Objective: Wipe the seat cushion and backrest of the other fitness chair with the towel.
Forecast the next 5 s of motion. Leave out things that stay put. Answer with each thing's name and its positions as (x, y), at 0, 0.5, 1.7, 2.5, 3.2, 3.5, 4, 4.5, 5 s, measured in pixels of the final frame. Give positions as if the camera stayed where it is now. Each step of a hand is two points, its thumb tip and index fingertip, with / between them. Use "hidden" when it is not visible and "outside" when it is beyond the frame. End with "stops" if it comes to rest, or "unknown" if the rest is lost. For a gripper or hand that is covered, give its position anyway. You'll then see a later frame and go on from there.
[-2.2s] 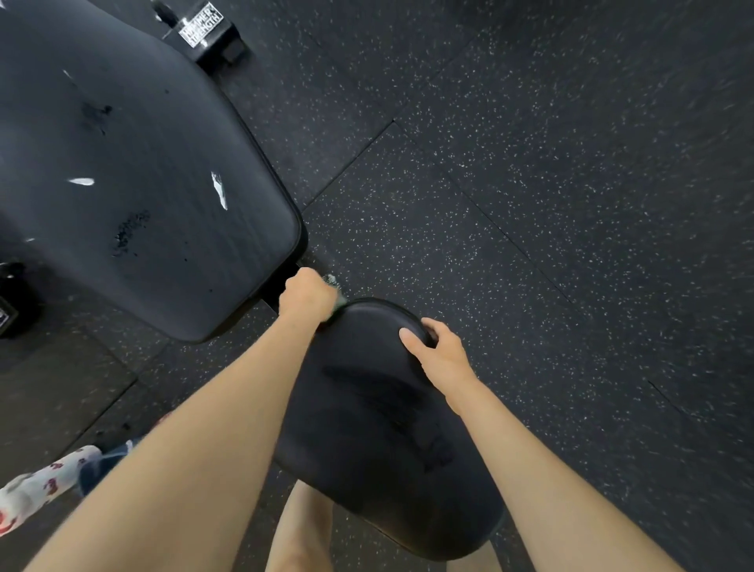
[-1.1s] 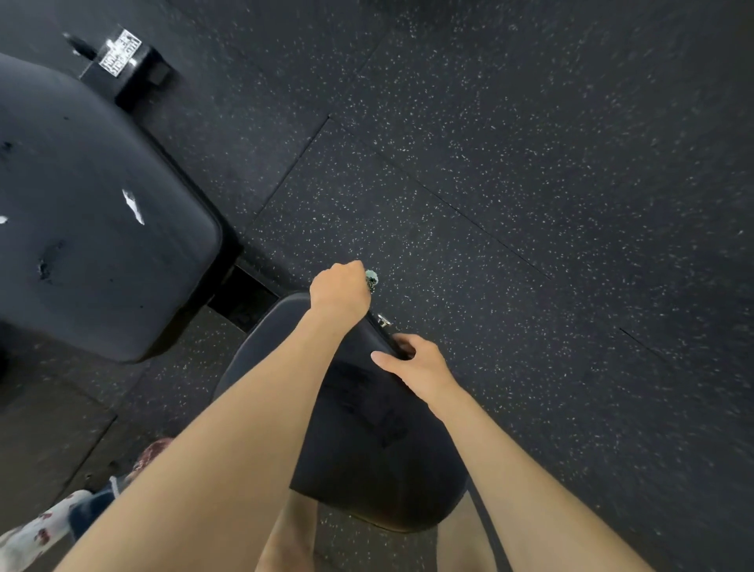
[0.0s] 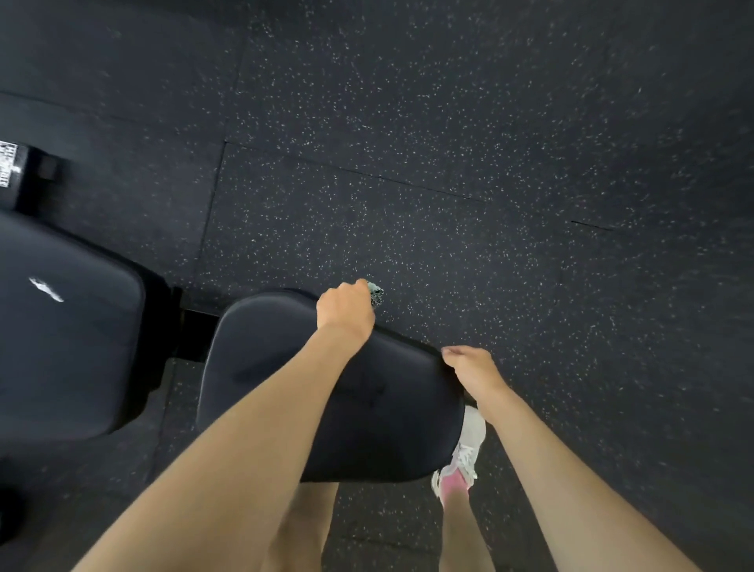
small green towel: (375, 292) (480, 356) (472, 460) (391, 392) (280, 424) (385, 464) (380, 420) (436, 412) (426, 419)
left hand: (358, 303)/(357, 291) (458, 359)/(460, 345) (465, 450)/(473, 435) (372, 422)/(374, 396) (262, 455)/(263, 428) (360, 483)/(370, 457) (366, 454)/(362, 420) (430, 419)/(425, 402) (417, 420)/(422, 399)
right hand: (444, 355)/(439, 351) (479, 387)/(467, 393) (507, 388)/(476, 397) (468, 400)/(462, 399) (448, 412)/(464, 387) (457, 414)/(467, 388) (466, 418)/(463, 393) (470, 405)/(458, 389) (456, 415)/(446, 384)

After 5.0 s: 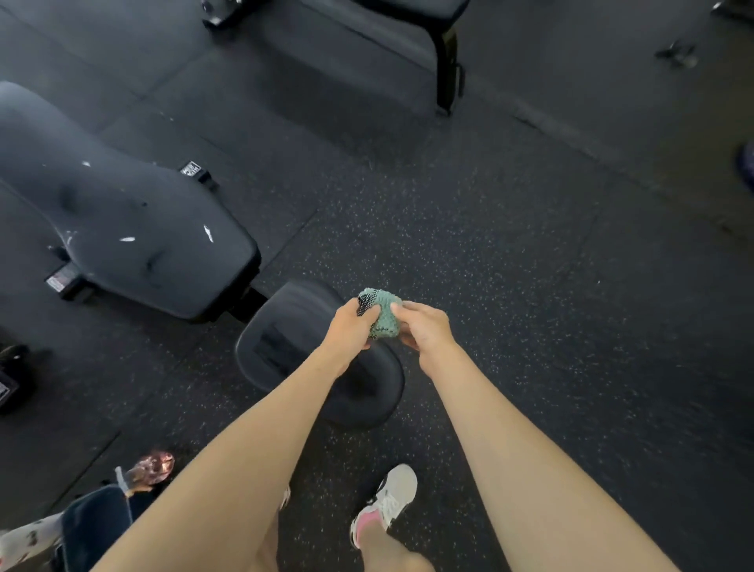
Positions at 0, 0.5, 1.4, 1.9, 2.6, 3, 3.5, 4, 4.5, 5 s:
small green towel: (379, 311) (276, 201) (155, 174) (64, 121) (150, 204) (207, 236) (252, 236) (231, 265) (198, 297) (193, 311)
left hand: (376, 306)/(381, 305) (281, 195)/(283, 191) (155, 147)/(134, 156) (50, 90)/(69, 109) (149, 207)/(146, 197) (190, 238)/(205, 231) (240, 231)/(253, 227) (208, 261)/(225, 261) (174, 291)/(194, 292) (175, 304)/(189, 304)
right hand: (392, 308)/(393, 304) (288, 217)/(291, 191) (161, 173)/(172, 174) (78, 122)/(79, 113) (197, 251)/(196, 243) (237, 271)/(247, 264) (243, 268)/(252, 263) (256, 260)/(246, 269) (245, 283)/(235, 284) (236, 302)/(223, 303)

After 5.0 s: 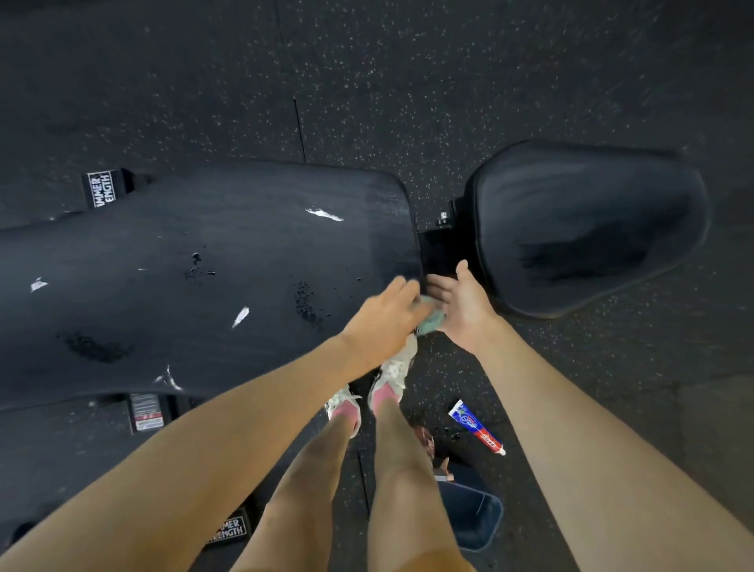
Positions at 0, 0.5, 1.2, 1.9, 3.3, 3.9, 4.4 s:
small green towel: (430, 316) (420, 295) (413, 336) (374, 180) (391, 275) (387, 297) (355, 283)
left hand: (397, 328)/(417, 313) (386, 304)/(417, 279) (376, 344)/(413, 326) (338, 188)/(368, 168) (356, 294)/(383, 269) (354, 312)/(382, 290) (321, 298)/(350, 275)
right hand: (458, 263)/(421, 280) (456, 275)/(421, 293) (425, 278)/(418, 283) (409, 243)/(419, 227) (414, 294)/(421, 273) (416, 287)/(423, 278) (402, 287)/(428, 285)

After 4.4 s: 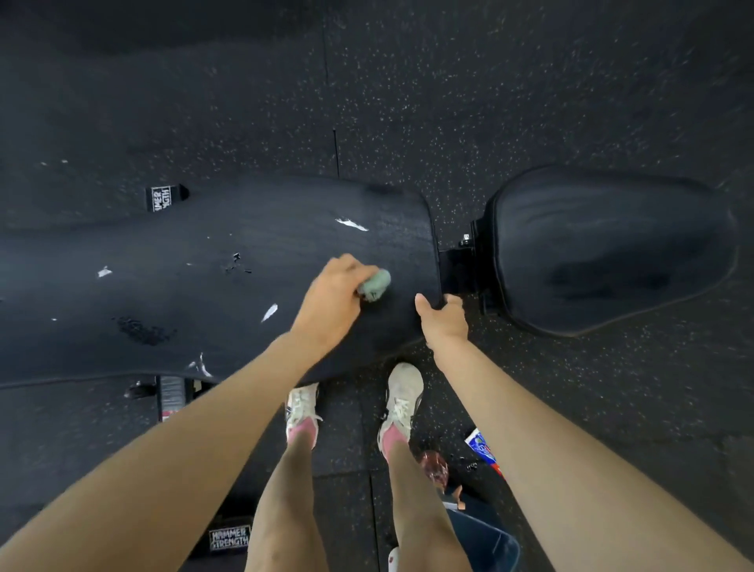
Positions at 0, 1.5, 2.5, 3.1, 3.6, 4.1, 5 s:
small green towel: (375, 285) (367, 260) (369, 293) (376, 367) (378, 359) (364, 359) (349, 325)
left hand: (342, 296)/(371, 277) (339, 252)/(371, 246) (337, 291)/(369, 285) (347, 359)/(381, 355) (346, 354)/(379, 343) (324, 375)/(365, 362) (317, 325)/(343, 316)
right hand: (420, 294)/(446, 295) (402, 300)/(451, 301) (431, 320)/(447, 323) (433, 342)/(411, 344) (431, 351)/(410, 349) (401, 343)/(421, 343) (389, 323)/(440, 342)

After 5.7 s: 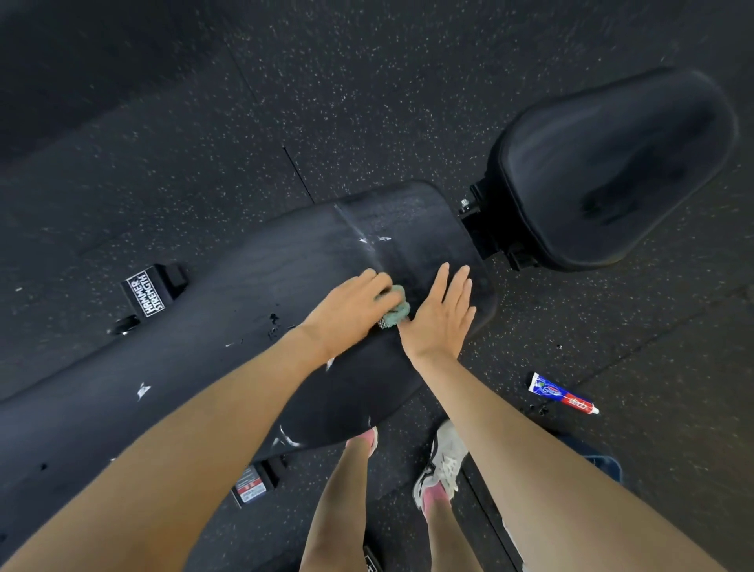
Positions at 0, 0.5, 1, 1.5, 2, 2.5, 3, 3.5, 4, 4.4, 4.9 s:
small green towel: (395, 307) (334, 207) (327, 216) (290, 191) (349, 270) (363, 283) (378, 314) (372, 325) (372, 299) (351, 307) (346, 294)
left hand: (359, 315)/(388, 302) (313, 230)/(321, 198) (298, 238)/(319, 224) (264, 206)/(281, 188) (342, 285)/(349, 266) (356, 271)/(364, 252) (358, 284)/(362, 287) (351, 309)/(350, 287) (366, 323)/(369, 284) (331, 340)/(354, 307) (352, 288)/(349, 281)
right hand: (403, 313)/(453, 263) (386, 299)/(433, 259) (394, 296)/(435, 257) (393, 296)/(433, 257) (406, 283)/(421, 251) (390, 298)/(374, 260) (390, 303)/(405, 316) (389, 335)/(387, 321) (378, 297)/(362, 297) (352, 276)/(343, 298) (364, 267)/(347, 278)

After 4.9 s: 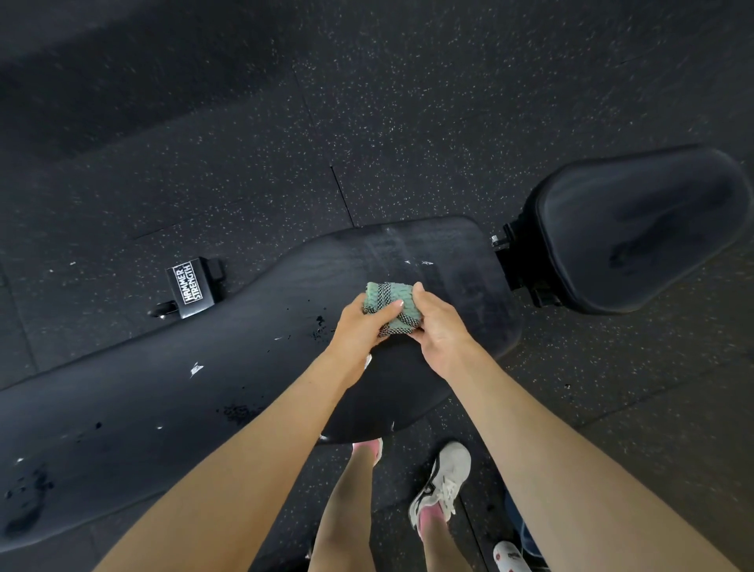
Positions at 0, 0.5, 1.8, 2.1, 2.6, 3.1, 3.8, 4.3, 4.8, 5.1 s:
small green towel: (392, 308) (334, 214) (384, 285) (428, 384) (432, 368) (450, 368) (441, 423) (369, 338) (403, 394) (371, 318)
left hand: (401, 303)/(396, 297) (339, 223)/(325, 207) (359, 299)/(383, 278) (403, 404)/(430, 377) (405, 379)/(430, 356) (424, 378)/(449, 355) (423, 430)/(438, 407) (346, 346)/(364, 326) (374, 400)/(396, 387) (345, 329)/(360, 313)
right hand: (412, 286)/(393, 294) (422, 300)/(427, 285) (453, 353)/(470, 319) (453, 357)/(495, 337) (472, 382)/(452, 384) (502, 387)/(464, 385) (474, 400)/(441, 399) (465, 401)/(438, 398) (437, 398)/(439, 398) (420, 393)/(446, 400)

